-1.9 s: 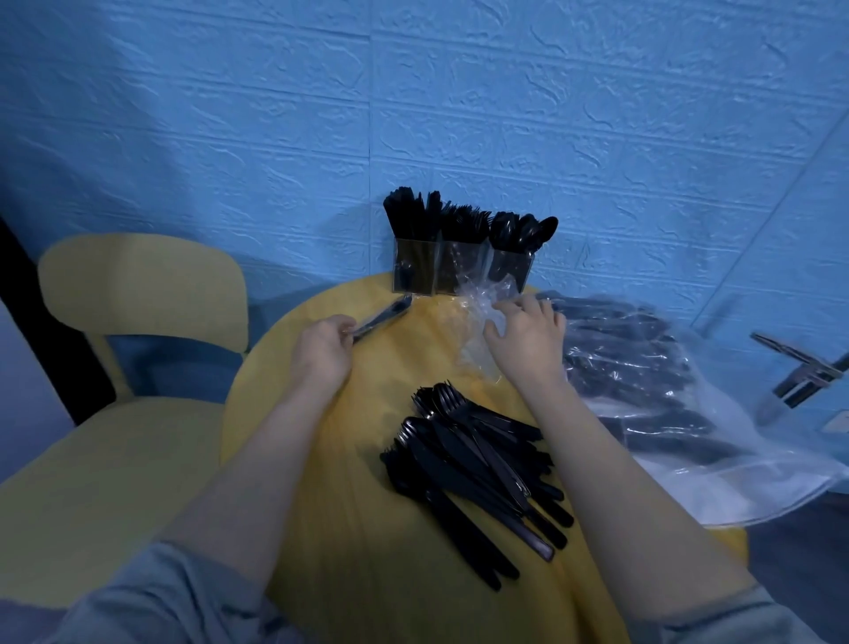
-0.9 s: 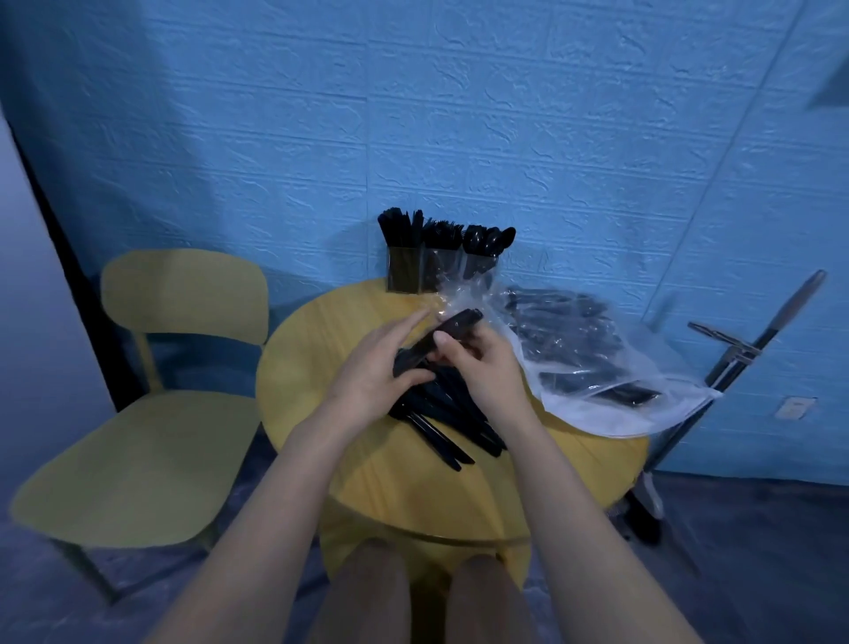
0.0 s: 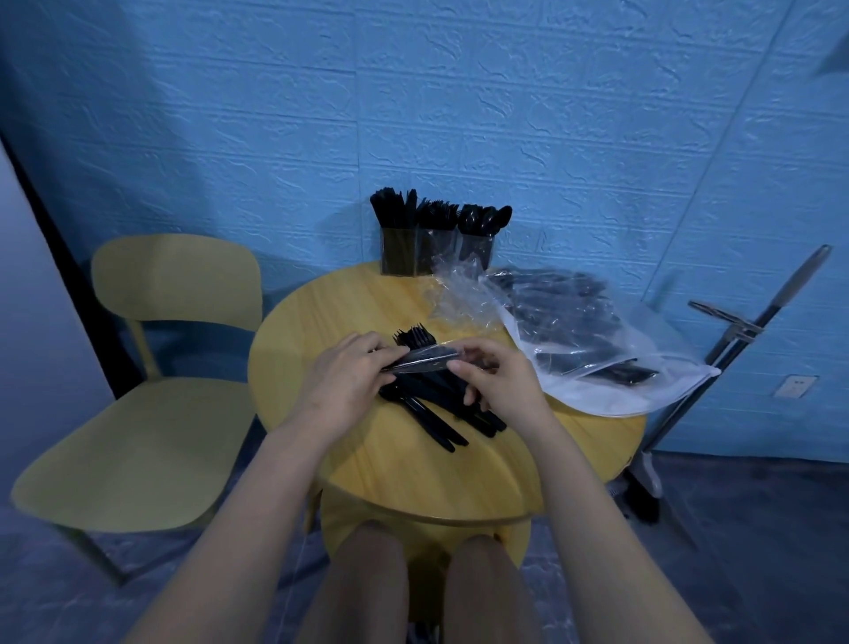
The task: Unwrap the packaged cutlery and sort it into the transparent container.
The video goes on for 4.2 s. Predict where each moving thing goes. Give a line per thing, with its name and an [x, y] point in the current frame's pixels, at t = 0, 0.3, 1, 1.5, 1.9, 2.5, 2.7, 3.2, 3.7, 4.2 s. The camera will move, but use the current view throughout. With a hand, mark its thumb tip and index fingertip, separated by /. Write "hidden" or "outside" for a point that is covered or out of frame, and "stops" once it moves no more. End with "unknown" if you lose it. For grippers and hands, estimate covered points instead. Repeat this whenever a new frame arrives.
black plastic cutlery set: [422, 359] [422, 354] [429, 356] [430, 347] [440, 344] [424, 377] [429, 379] hidden hidden hidden
clear plastic wrapper: [422, 359] [422, 353] [427, 354] [409, 347] [373, 340] [355, 330] [375, 327] [459, 283] [430, 257] hidden
left hand: [392, 367]/[408, 338] [401, 354]/[424, 327] [408, 358]/[425, 327] [387, 355]/[396, 326] [351, 334]/[360, 317] [341, 359]/[343, 342] [368, 367]/[371, 349] [403, 340]/[389, 311] [380, 353]/[386, 335] [345, 349]/[356, 337]
right hand: [449, 363]/[447, 349] [447, 360]/[443, 343] [459, 356]/[456, 350] [486, 345]/[483, 339] [481, 357]/[478, 348] [442, 382]/[451, 369] [435, 377]/[446, 368] [466, 333]/[468, 326] [446, 281]/[451, 287] [429, 327]/[427, 326]

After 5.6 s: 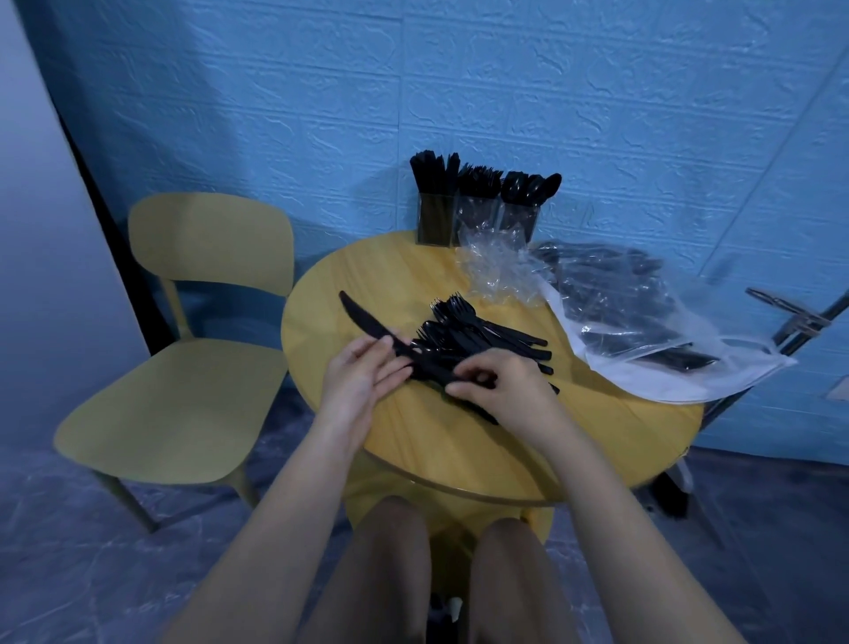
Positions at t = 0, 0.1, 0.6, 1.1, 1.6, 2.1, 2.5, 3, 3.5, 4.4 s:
pile of black plastic cutlery: [467, 341] [467, 341] [469, 342] [473, 349] [459, 344] [461, 344] [468, 328] [471, 326] [464, 318] [464, 318]
bunch of black plastic knives: [391, 341] [379, 352] [378, 360] [378, 360] [380, 359] [381, 361] [382, 360] stops
left hand: [392, 336]/[400, 331] [372, 342]/[379, 340] [370, 347]/[382, 345] [367, 347]/[380, 344] [371, 345]/[384, 343] [375, 347]/[388, 344] [375, 346]/[388, 343] [375, 347]/[388, 344] [379, 346]/[392, 342] [387, 355]/[391, 333]
right hand: [445, 384]/[451, 368] [450, 410]/[458, 380] [484, 370]/[481, 358] [446, 401]/[441, 386] [457, 382]/[456, 355] [490, 352]/[481, 339] [446, 376]/[455, 363] [477, 367]/[475, 368] [478, 325]/[477, 330] [460, 365]/[461, 360]

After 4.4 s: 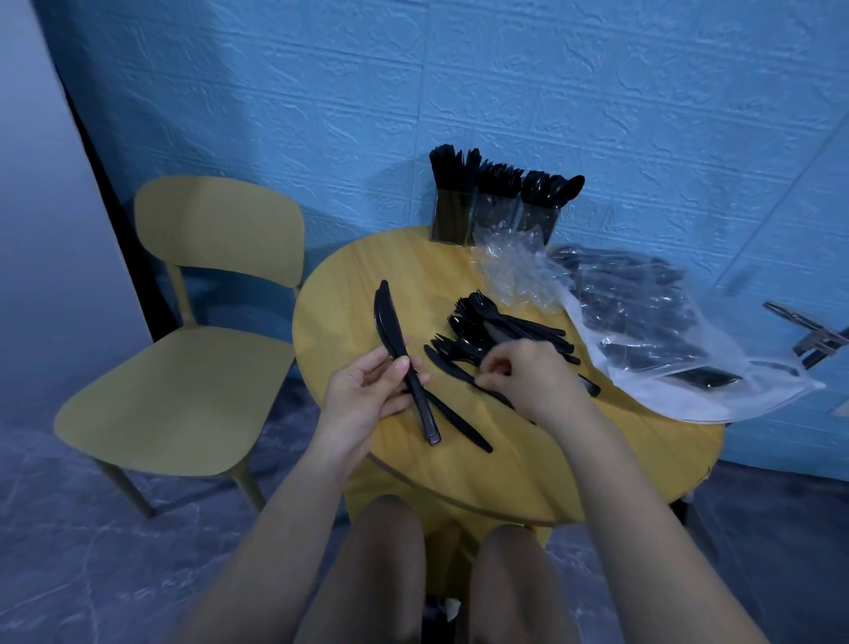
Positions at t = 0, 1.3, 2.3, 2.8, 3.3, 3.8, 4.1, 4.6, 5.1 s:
pile of black plastic cutlery: [488, 336] [488, 336] [499, 332] [525, 326] [518, 327] [508, 330] [508, 330] [492, 326] [497, 328]
bunch of black plastic knives: [405, 364] [425, 354] [420, 353] [418, 350] [404, 342] [417, 346] [426, 351] stops
black plastic knife: [478, 382] [434, 360] hidden hidden hidden hidden hidden hidden hidden
black plastic knife: hidden hidden [480, 357] [471, 348] [473, 312] [475, 307] [440, 352] hidden hidden
left hand: [405, 361]/[409, 339] [428, 350]/[419, 334] [421, 344]/[423, 331] [417, 342]/[419, 328] [403, 333]/[407, 323] [421, 344]/[424, 331] [433, 351]/[439, 337] [430, 347]/[435, 333] [424, 344]/[430, 330]
right hand: [477, 373]/[479, 368] [437, 377]/[439, 362] [516, 352]/[508, 347] [442, 347]/[444, 336] [443, 305]/[444, 298] [472, 240]/[469, 244] [415, 294]/[409, 285] [499, 353]/[498, 344] [506, 342]/[511, 343]

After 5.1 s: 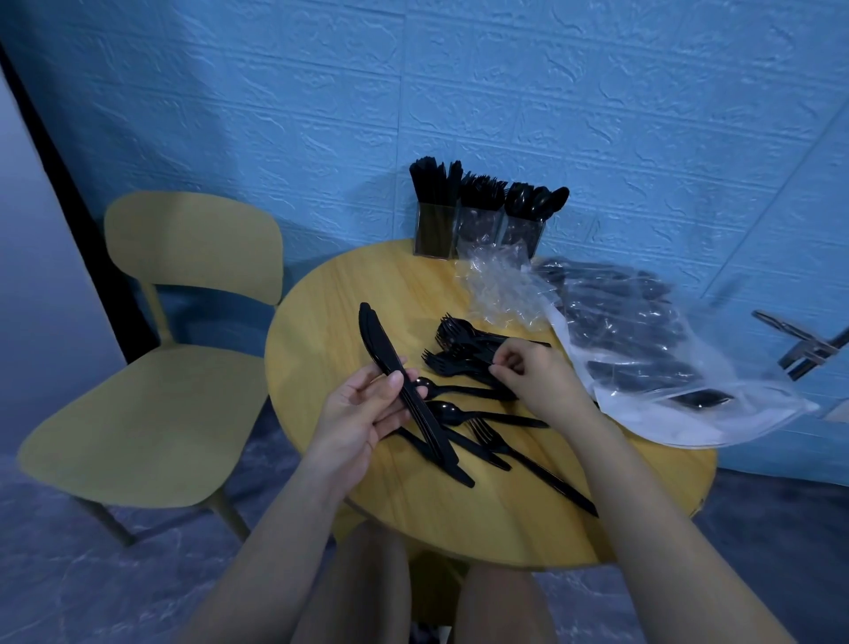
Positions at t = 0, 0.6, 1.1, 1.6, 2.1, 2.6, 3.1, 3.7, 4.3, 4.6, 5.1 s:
pile of black plastic cutlery: [475, 361] [475, 375] [475, 381] [487, 397] stops
black plastic knife: hidden hidden hidden [479, 304] [403, 379] hidden hidden hidden hidden hidden hidden
black plastic knife: hidden hidden hidden hidden hidden hidden hidden hidden [507, 357] [440, 334] [401, 373]
right hand: [490, 365]/[494, 366] [485, 358]/[478, 348] [463, 352]/[460, 339] [471, 294]/[479, 298] [380, 356]/[386, 360] [507, 376]/[509, 370] [490, 380]/[494, 373] [489, 379]/[499, 375] [518, 350]/[508, 360] [437, 326]/[421, 329] [395, 357]/[394, 361]

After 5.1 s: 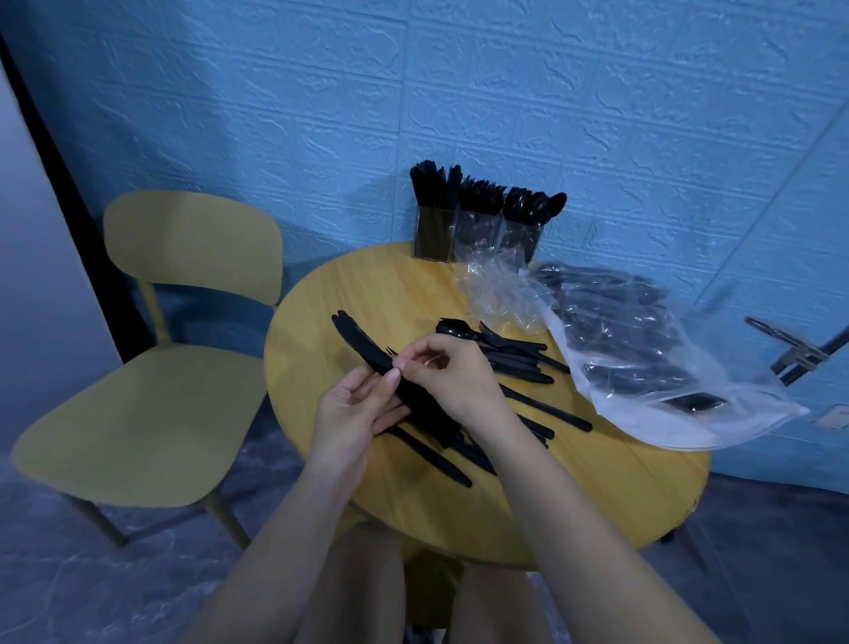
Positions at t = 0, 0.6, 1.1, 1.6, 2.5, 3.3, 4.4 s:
pile of black plastic cutlery: [504, 388] [504, 388] [504, 388] [504, 388] [490, 381] [480, 379] [463, 381]
black plastic knife: [533, 402] [525, 397] [504, 372] [409, 378] hidden hidden hidden
right hand: [394, 358]/[394, 362] [529, 400]/[532, 395] [487, 372]/[482, 369] [406, 372]/[405, 368] [509, 346]/[509, 342] [490, 350]/[490, 342] [484, 314]/[481, 317]

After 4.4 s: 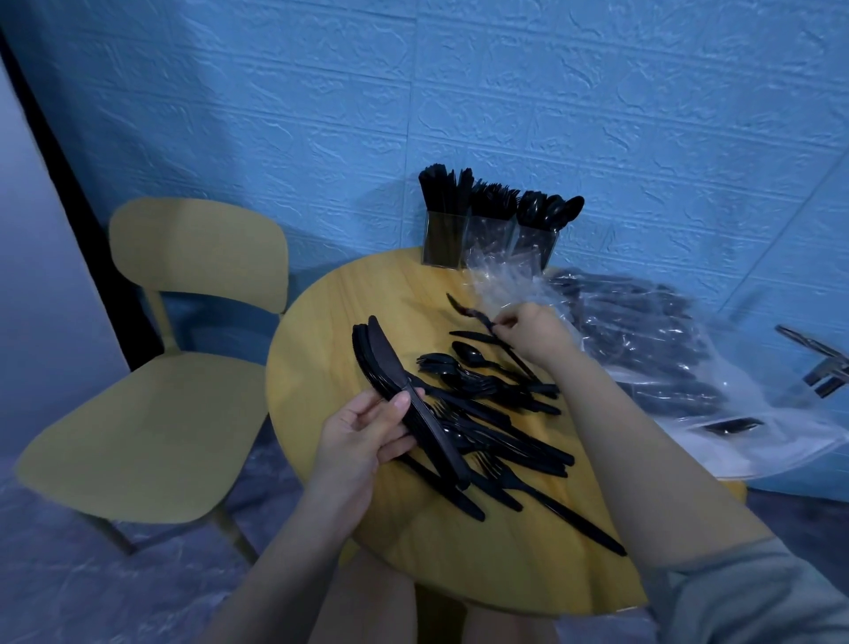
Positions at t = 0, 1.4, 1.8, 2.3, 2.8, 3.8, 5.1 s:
bunch of black plastic knives: [409, 402] [402, 336] [395, 341] [401, 345] [389, 345] stops
black plastic knife: [501, 343] [437, 309] [404, 334] hidden hidden hidden hidden
left hand: [406, 402]/[415, 385] [403, 333]/[404, 324] [392, 338]/[394, 329] [398, 337]/[401, 327] [385, 333]/[386, 327] stops
right hand: [497, 326]/[494, 329] [433, 307]/[424, 304] [402, 327]/[398, 321] [410, 329]/[403, 312] [494, 388]/[496, 379] [493, 364]/[490, 363] [469, 321]/[470, 331]

